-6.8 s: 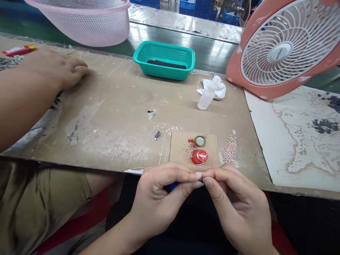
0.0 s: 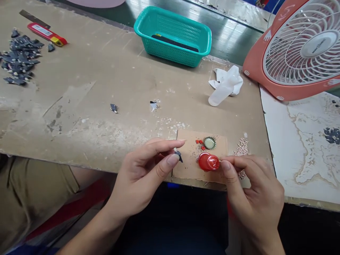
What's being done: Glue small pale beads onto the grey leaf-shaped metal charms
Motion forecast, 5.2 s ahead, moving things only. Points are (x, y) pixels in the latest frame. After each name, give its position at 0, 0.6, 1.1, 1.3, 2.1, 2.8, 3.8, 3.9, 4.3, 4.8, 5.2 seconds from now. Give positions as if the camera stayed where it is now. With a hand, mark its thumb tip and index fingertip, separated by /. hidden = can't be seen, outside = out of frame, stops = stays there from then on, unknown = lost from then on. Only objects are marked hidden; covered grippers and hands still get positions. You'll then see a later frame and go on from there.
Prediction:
grey leaf-shaped metal charm: (178, 154) (180, 157) (180, 158) (179, 158) (180, 158) (180, 158) (218, 213) (219, 216) (224, 227) (224, 228) (221, 222)
small pale bead: (219, 161) (221, 161) (222, 164) (222, 164) (220, 163) (222, 164) (234, 215) (232, 214) (228, 216) (224, 214) (222, 213)
left hand: (180, 155)/(186, 143) (181, 158)/(191, 145) (182, 161)/(191, 149) (183, 161)/(192, 148) (182, 160)/(192, 149) (183, 160)/(191, 148) (221, 218)/(228, 216) (225, 223)/(233, 215) (226, 231)/(241, 240) (224, 229)/(241, 241) (224, 224)/(233, 232)
right hand: (225, 164)/(223, 164) (225, 164)/(224, 162) (226, 167)/(226, 166) (225, 167)/(227, 166) (223, 168)/(225, 167) (226, 169)/(227, 168) (233, 214)/(231, 218) (233, 213)/(233, 218) (230, 216)/(228, 222) (227, 216)/(224, 223) (223, 212)/(220, 221)

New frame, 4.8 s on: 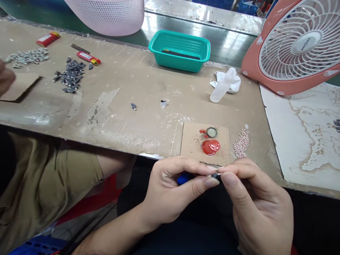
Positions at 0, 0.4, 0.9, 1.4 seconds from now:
left hand: (218, 182)/(224, 174) (219, 181)/(222, 177) (215, 181)/(225, 183) (220, 184)/(223, 180)

